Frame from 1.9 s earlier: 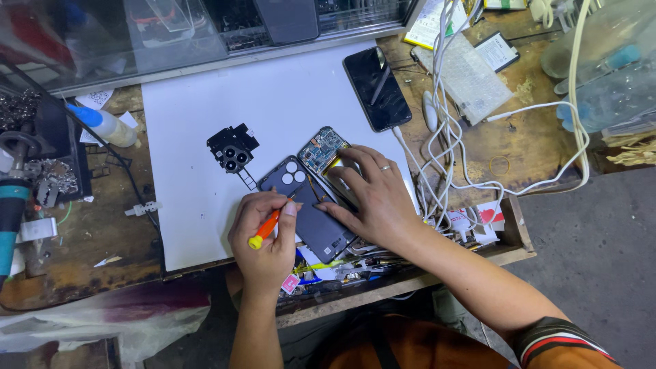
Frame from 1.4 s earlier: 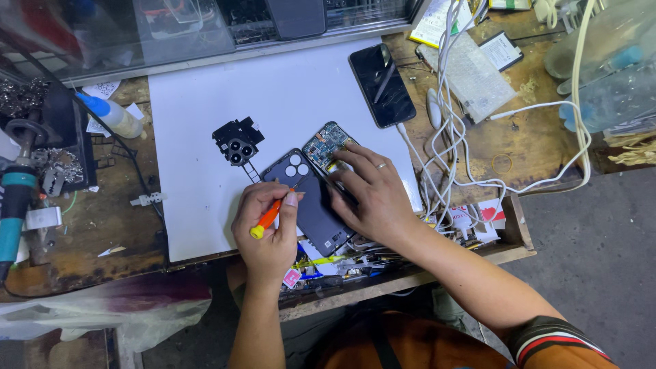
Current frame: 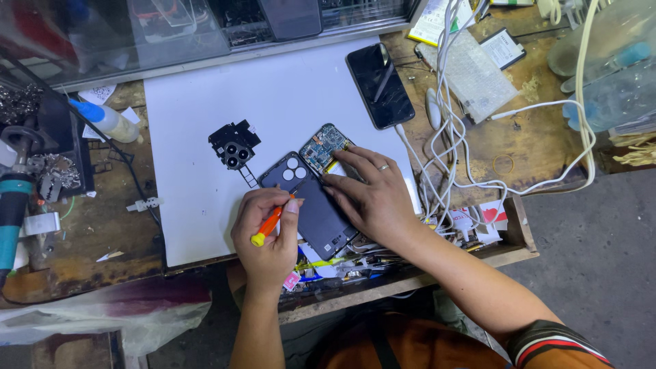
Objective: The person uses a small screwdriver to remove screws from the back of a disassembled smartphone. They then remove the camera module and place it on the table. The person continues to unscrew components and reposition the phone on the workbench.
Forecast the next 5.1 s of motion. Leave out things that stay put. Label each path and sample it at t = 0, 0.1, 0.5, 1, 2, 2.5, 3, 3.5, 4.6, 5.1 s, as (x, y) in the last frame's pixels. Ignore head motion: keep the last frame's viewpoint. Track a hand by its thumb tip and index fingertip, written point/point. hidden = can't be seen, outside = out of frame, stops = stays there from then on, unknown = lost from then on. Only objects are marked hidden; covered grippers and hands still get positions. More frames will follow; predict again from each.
orange screwdriver with yellow cap: (272, 222) (271, 222) (272, 223) (273, 223) (279, 224) (286, 224) (287, 224) (286, 200) (278, 191) (275, 191)
left hand: (291, 201)/(288, 200) (291, 201)/(288, 200) (291, 202)/(287, 201) (292, 201)/(289, 199) (297, 202)/(295, 201) (301, 203)/(298, 203) (302, 203)/(300, 202) (304, 182)/(294, 177) (302, 175)/(292, 165) (301, 174)/(291, 165)
right hand: (331, 193)/(325, 176) (331, 192)/(325, 175) (334, 195)/(323, 175) (337, 194)/(327, 174) (326, 200)/(329, 178) (336, 195)/(329, 175) (337, 194)/(330, 176) (340, 194)/(333, 175) (358, 184)/(333, 165) (358, 183)/(334, 165)

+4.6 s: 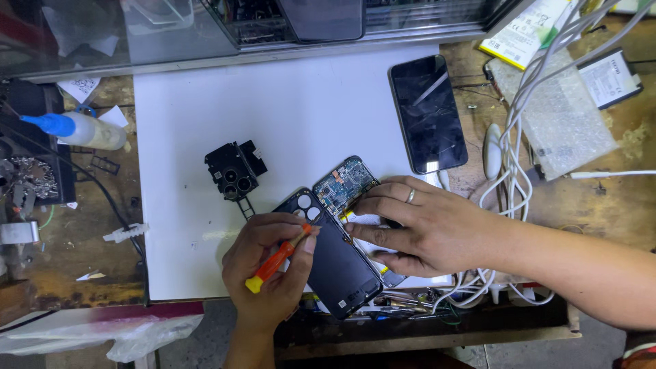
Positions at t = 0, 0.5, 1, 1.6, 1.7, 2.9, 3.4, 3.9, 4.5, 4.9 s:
orange screwdriver with yellow cap: (275, 262) (270, 263) (221, 287) (324, 253) (325, 254) (328, 252) (331, 249) (332, 253) (331, 253) (327, 250)
left hand: (309, 238)/(297, 230) (307, 238)/(294, 231) (244, 254)/(260, 242) (324, 245)/(336, 209) (325, 245)/(336, 210) (329, 242)/(337, 210) (333, 236)/(339, 209) (333, 245)/(341, 210) (331, 248)/(341, 211) (328, 243)/(340, 210)

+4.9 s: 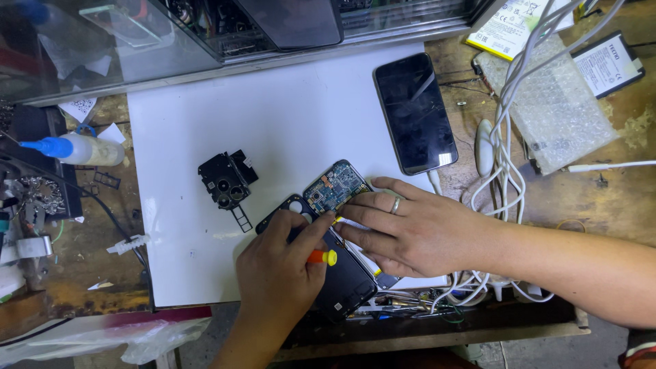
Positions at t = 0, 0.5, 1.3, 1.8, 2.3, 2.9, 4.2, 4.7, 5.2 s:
orange screwdriver with yellow cap: (318, 256) (311, 257) (321, 256) (321, 253) (311, 253) (313, 253) (309, 261) (321, 259) (280, 275)
left hand: (319, 249)/(329, 216) (312, 254)/(324, 214) (322, 249)/(328, 217) (324, 243)/(329, 216) (312, 248)/(323, 215) (318, 243)/(326, 215) (310, 254)/(321, 216) (321, 252)/(329, 218) (287, 256)/(284, 221)
right hand: (371, 259)/(340, 228) (375, 257)/(339, 228) (375, 249)/(343, 228) (373, 248)/(339, 226) (375, 245)/(340, 226) (377, 236)/(340, 224) (381, 232)/(339, 226) (384, 235)/(342, 225) (377, 230)/(346, 207)

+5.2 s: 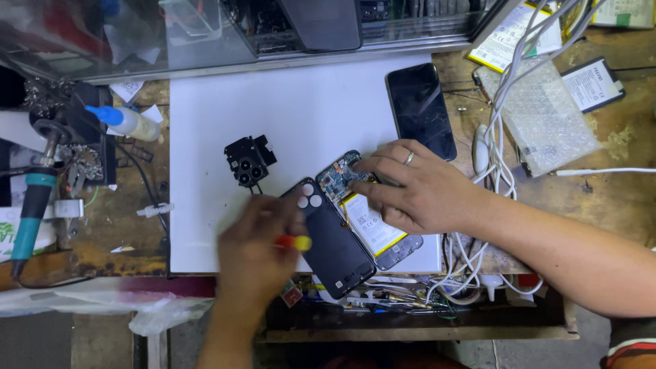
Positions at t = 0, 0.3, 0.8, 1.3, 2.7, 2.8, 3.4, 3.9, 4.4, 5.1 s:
orange screwdriver with yellow cap: (289, 242) (203, 218) (233, 185) (229, 183) (230, 190) (255, 197) (316, 203) (313, 202) (303, 217) (317, 219)
black camera module cover: (249, 160) (249, 160) (248, 156) (248, 153) (270, 160) (295, 167) (348, 178) stops
left hand: (297, 227)/(298, 193) (231, 196)/(211, 177) (265, 176)/(223, 172) (253, 177)/(217, 159) (268, 185)/(243, 172) (289, 193)/(266, 176) (344, 204)/(324, 182) (341, 204)/(324, 180) (311, 216)/(320, 191) (317, 219)/(324, 195)
right hand: (379, 208)/(353, 186) (381, 206)/(354, 181) (386, 201)/(359, 172) (389, 200)/(362, 174) (395, 188)/(373, 163) (397, 184)/(375, 157) (396, 182)/(374, 159) (392, 186)/(373, 168) (387, 197)/(366, 176) (387, 198)/(364, 177)

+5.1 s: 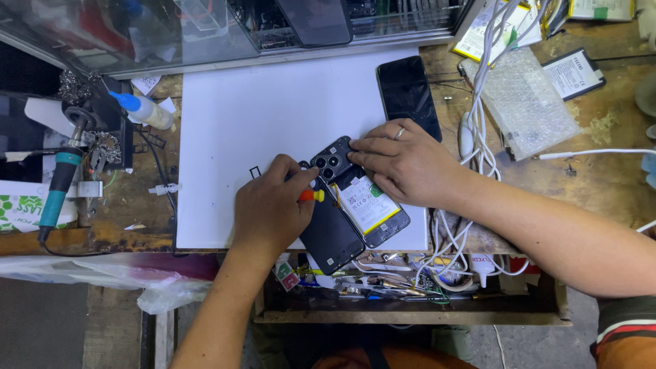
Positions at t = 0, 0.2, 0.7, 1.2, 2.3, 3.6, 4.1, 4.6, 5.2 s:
orange screwdriver with yellow cap: (309, 196) (309, 195) (312, 171) (317, 171) (314, 173) (309, 169) (306, 169) (305, 169) (287, 149)
black camera module cover: (335, 160) (336, 160) (341, 162) (337, 160) (336, 160) (325, 146) (325, 147) (325, 148) (324, 141)
left hand: (308, 196)/(315, 173) (309, 197)/(315, 174) (318, 173)/(330, 153) (321, 176)/(330, 152) (323, 178)/(328, 142) (311, 181)/(329, 141) (314, 186)/(328, 145) (315, 186)/(325, 149) (293, 149)/(307, 121)
right hand: (373, 176)/(351, 156) (373, 178)/(352, 155) (364, 188)/(353, 155) (354, 201)/(352, 155) (353, 204)/(353, 156) (346, 195)/(345, 135) (346, 193)/(345, 135) (346, 194)/(349, 142) (346, 196)/(351, 146)

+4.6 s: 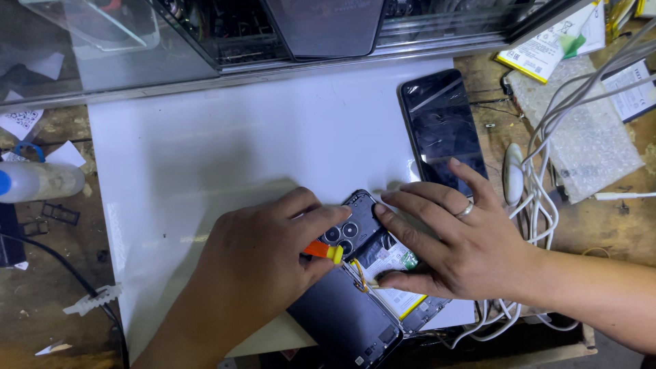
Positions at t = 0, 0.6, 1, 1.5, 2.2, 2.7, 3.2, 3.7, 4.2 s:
orange screwdriver with yellow cap: (320, 250) (295, 236) (242, 241) (285, 199) (329, 220) (329, 222) (356, 252) (359, 262) (321, 267)
left hand: (337, 274)/(344, 218) (303, 231)/(322, 190) (294, 203)/(290, 200) (326, 217)/(299, 171) (356, 227)/(320, 213) (356, 230)/(327, 219) (363, 280)/(350, 265) (357, 277)/(347, 270) (349, 256)/(332, 235)
right hand: (381, 280)/(380, 208) (381, 282)/(382, 213) (381, 281)/(381, 222) (383, 282)/(367, 242) stops

